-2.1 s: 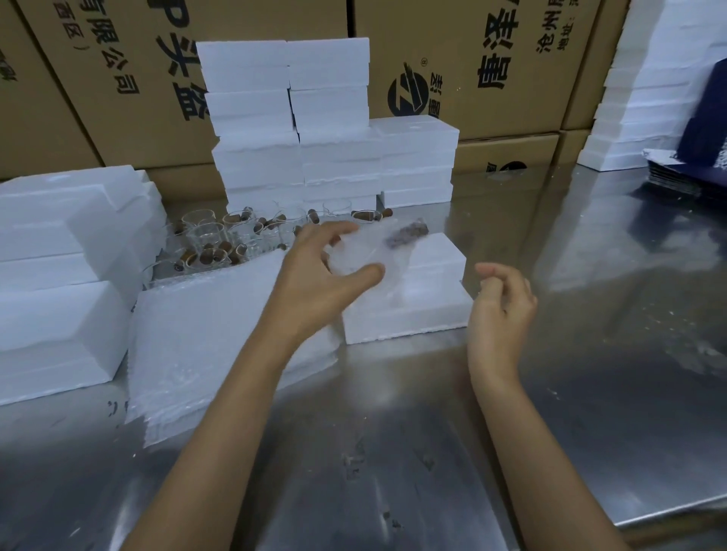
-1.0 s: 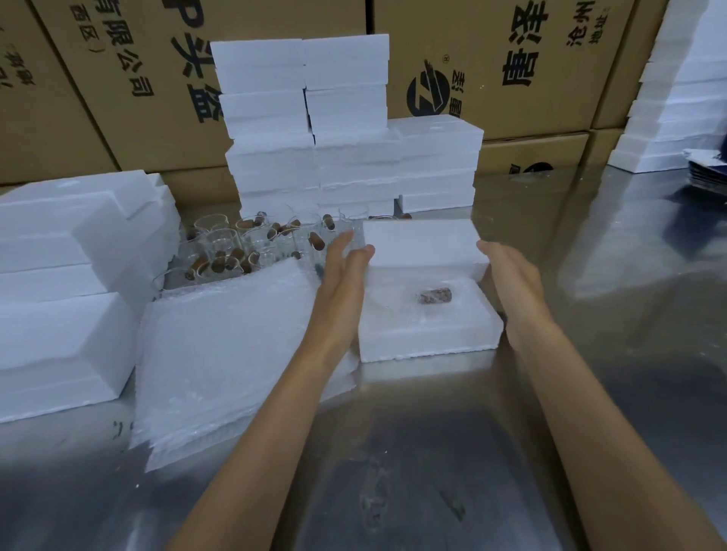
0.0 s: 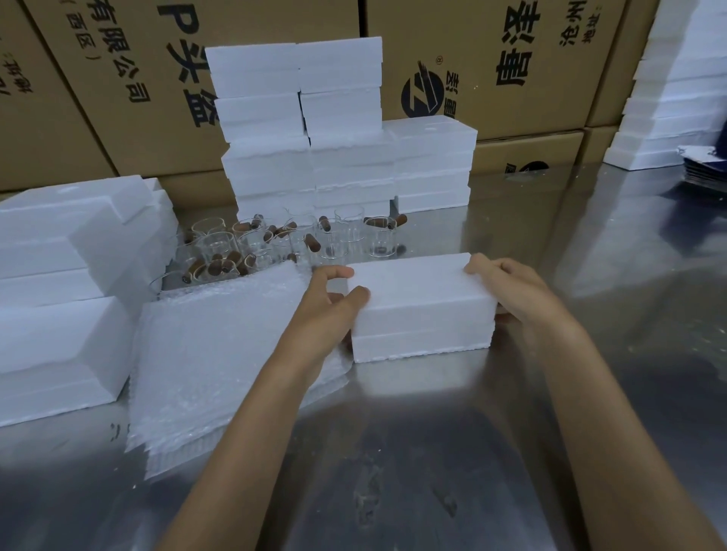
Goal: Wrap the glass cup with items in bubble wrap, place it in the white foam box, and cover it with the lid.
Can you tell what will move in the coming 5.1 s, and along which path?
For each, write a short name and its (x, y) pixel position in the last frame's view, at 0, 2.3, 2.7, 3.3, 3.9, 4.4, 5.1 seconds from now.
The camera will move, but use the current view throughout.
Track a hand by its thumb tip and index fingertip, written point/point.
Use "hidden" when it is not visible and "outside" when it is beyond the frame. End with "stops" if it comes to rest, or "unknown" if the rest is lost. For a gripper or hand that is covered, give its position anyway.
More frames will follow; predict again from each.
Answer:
white foam box base: (423, 339) outside outside (19, 344) stops
white foam lid: (420, 291) (12, 281) outside (18, 288) stops
right hand: (464, 261)/(470, 276) (52, 236)/(105, 254) (17, 242)/(120, 268) (267, 212)/(278, 212) (379, 193)/(384, 180) (306, 188)/(306, 159) (286, 184)/(306, 157)

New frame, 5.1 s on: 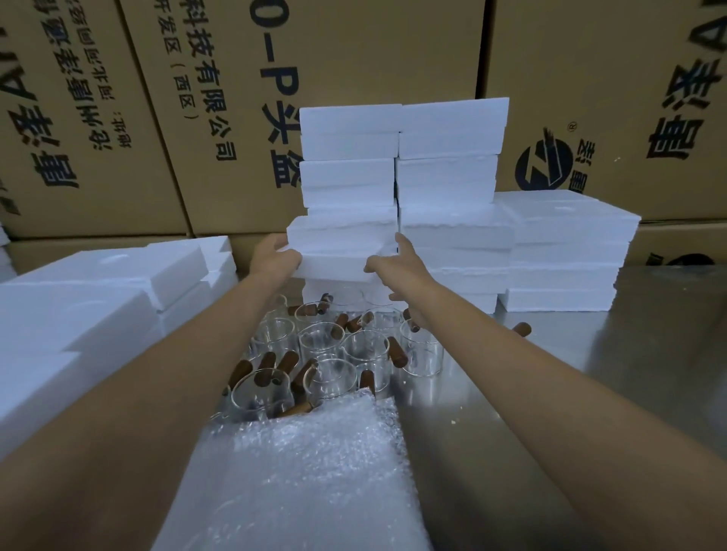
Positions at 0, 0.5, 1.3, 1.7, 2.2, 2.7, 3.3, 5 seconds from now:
white foam box base: (343, 266) (319, 287) outside outside stops
white foam lid: (342, 234) (314, 237) (649, 533) (569, 397) (546, 434) stops
glass cup with wooden handle: (495, 358) (495, 358) (495, 358) (495, 358) (495, 358) (490, 349) (498, 313) outside
bubble wrap sheet: (301, 477) (301, 477) (301, 477) (301, 477) (301, 477) (301, 477) (269, 526) (458, 463)
left hand: (292, 261)/(291, 239) (278, 272)/(256, 243) outside (519, 441)/(455, 447) (388, 439)/(409, 418) (386, 462)/(401, 442) (374, 472)/(373, 452) (348, 468)/(334, 371)
right hand: (370, 266)/(397, 233) (371, 279)/(374, 251) outside outside/(716, 470) (631, 368)/(618, 343) (526, 352)/(498, 326) (534, 331)/(540, 328) outside

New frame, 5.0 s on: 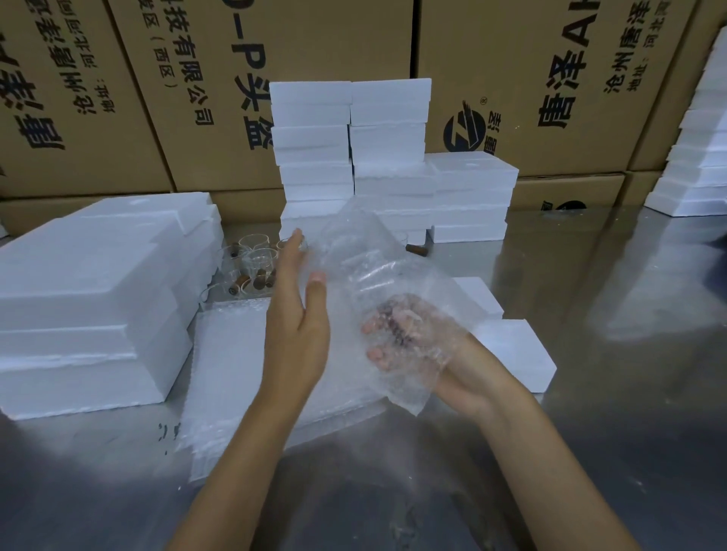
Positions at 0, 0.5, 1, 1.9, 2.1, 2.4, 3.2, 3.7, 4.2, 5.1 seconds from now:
white foam box base: (517, 354) (517, 354) (517, 354) (517, 354) (517, 354) (517, 354) (517, 354) (517, 354) (517, 354) (471, 336)
glass cup with wooden handle: (375, 290) (369, 290) (360, 311) (419, 315) (425, 342) (426, 368) (429, 379) (434, 384) (427, 385) (437, 360)
bubble wrap sheet: (381, 301) (408, 313) (409, 312) (436, 296) (434, 322) (428, 345) (427, 364) (434, 377) (428, 381) (441, 361)
left hand: (320, 270)/(311, 231) (354, 287)/(349, 251) (350, 289)/(348, 282) (423, 363)/(413, 310) (442, 367)/(419, 323) (440, 388)/(417, 344) (406, 358)/(419, 364) (413, 369)/(407, 393) (423, 373)/(419, 366) (450, 382)/(426, 365)
right hand: (378, 320)/(373, 322) (409, 341)/(402, 336) (418, 312)/(404, 314) (457, 275)/(455, 284) (448, 290)/(456, 309) (442, 322)/(447, 334) (427, 332)/(426, 356) (432, 340)/(429, 357) (429, 361)/(457, 372) (491, 330)/(508, 305)

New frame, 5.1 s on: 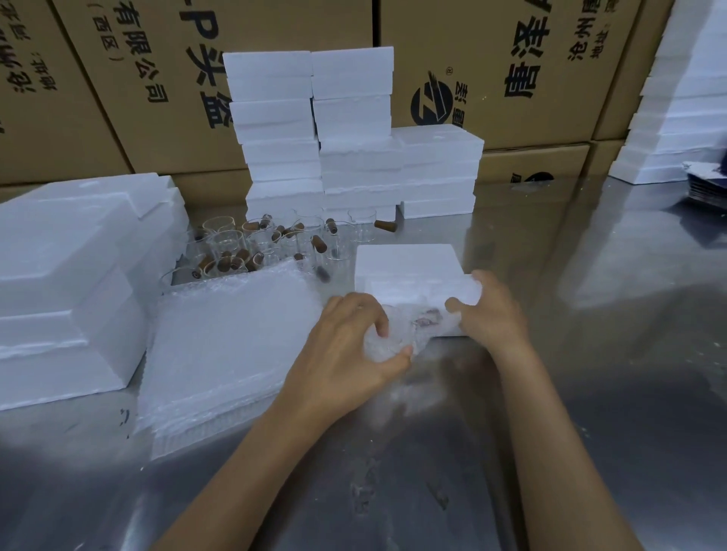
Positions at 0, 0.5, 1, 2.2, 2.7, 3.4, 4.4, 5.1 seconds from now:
white foam box base: (432, 304) (424, 318) (416, 325) (416, 325) (416, 325) (414, 330) (215, 183) (98, 199)
white foam lid: (407, 262) (407, 262) (411, 259) (412, 284) (411, 282) (412, 287) (221, 134) (98, 160)
glass cup with wooden handle: (398, 329) (403, 297) (402, 295) hidden hidden hidden hidden hidden
bubble wrap sheet: (401, 329) (408, 297) (407, 295) hidden hidden hidden hidden hidden
left hand: (409, 348)/(385, 334) (406, 306)/(395, 270) (367, 248)/(354, 238) (360, 263)/(361, 249) (365, 273)/(364, 250) (358, 274)/(365, 254) (126, 90)/(123, 83) (17, 114)/outside
right hand: (453, 298)/(470, 274) (443, 307)/(457, 275) (472, 256)/(451, 271) (467, 261)/(465, 273) (458, 261)/(468, 263) (453, 266)/(454, 284) (221, 90)/(244, 144) (97, 109)/(153, 157)

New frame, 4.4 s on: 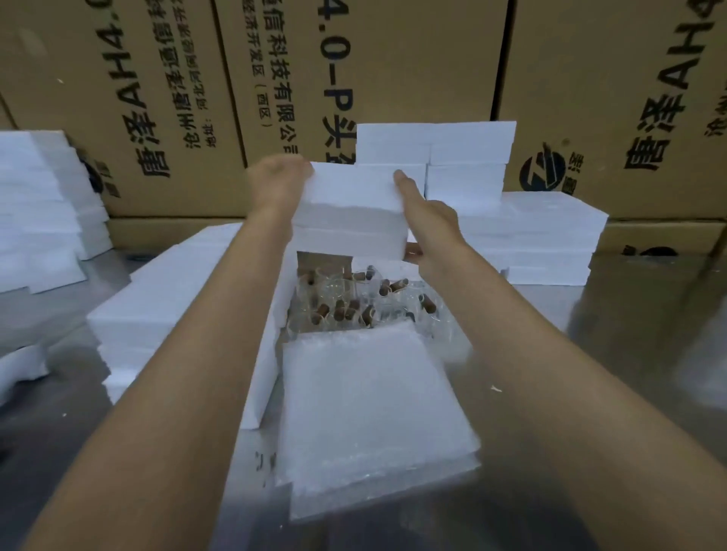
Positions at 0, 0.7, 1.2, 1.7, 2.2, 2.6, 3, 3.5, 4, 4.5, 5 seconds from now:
white foam box base: (350, 241) (235, 239) (219, 230) stops
white foam lid: (352, 195) (239, 206) (215, 195) stops
white foam box base: (477, 259) (477, 259) (477, 259) (477, 259) (469, 241) (479, 242) (538, 323) (563, 404) stops
white foam lid: (477, 233) (477, 233) (477, 233) (477, 233) (472, 220) (484, 214) (548, 282) (574, 335) (541, 342) (534, 341) (534, 341)
left hand: (311, 167)/(311, 163) (210, 176)/(195, 169) (301, 159)/(308, 161) (427, 241)/(408, 230) (440, 246)/(439, 239) (447, 242)/(442, 238) (508, 328)/(491, 308) (537, 357)/(496, 337) (501, 340)/(468, 323) (422, 351)/(415, 340) (422, 347)/(416, 339)
right hand: (394, 172)/(394, 214) (275, 177)/(299, 213) (351, 187)/(371, 209) (521, 248)/(533, 238) (508, 245)/(510, 231) (529, 247)/(528, 229) (620, 335)/(607, 307) (651, 390)/(634, 362) (596, 346)/(592, 353) (512, 291)/(519, 274) (488, 297)/(491, 298)

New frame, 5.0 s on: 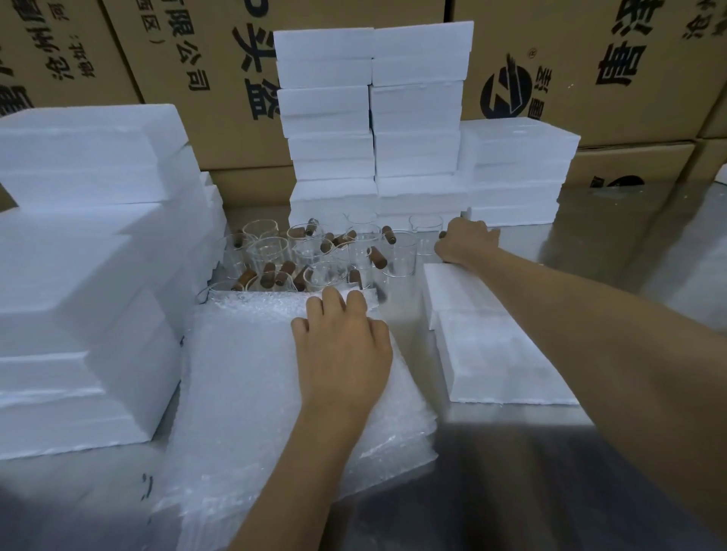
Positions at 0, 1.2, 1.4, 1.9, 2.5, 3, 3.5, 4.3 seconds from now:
glass cup with wooden handle: (425, 236) (428, 288) (415, 297) (455, 294) (420, 310) (411, 319) (410, 317) (359, 286)
bubble wrap sheet: (278, 386) (330, 368) (359, 328) (469, 257) (482, 324) (461, 334) (464, 328) (416, 263)
left hand: (366, 311)/(359, 301) (353, 274)/(369, 284) (387, 279)/(408, 291) (471, 289)/(492, 285) (408, 258)/(391, 239) (454, 280)/(410, 261) (413, 255)/(412, 244) (347, 240)/(343, 237)
right hand: (448, 244)/(451, 244) (460, 321)/(451, 338) (449, 341)/(451, 350) (494, 304)/(474, 309) (488, 342)/(447, 333) (460, 369)/(449, 348) (472, 357)/(453, 331) (537, 305)/(520, 279)

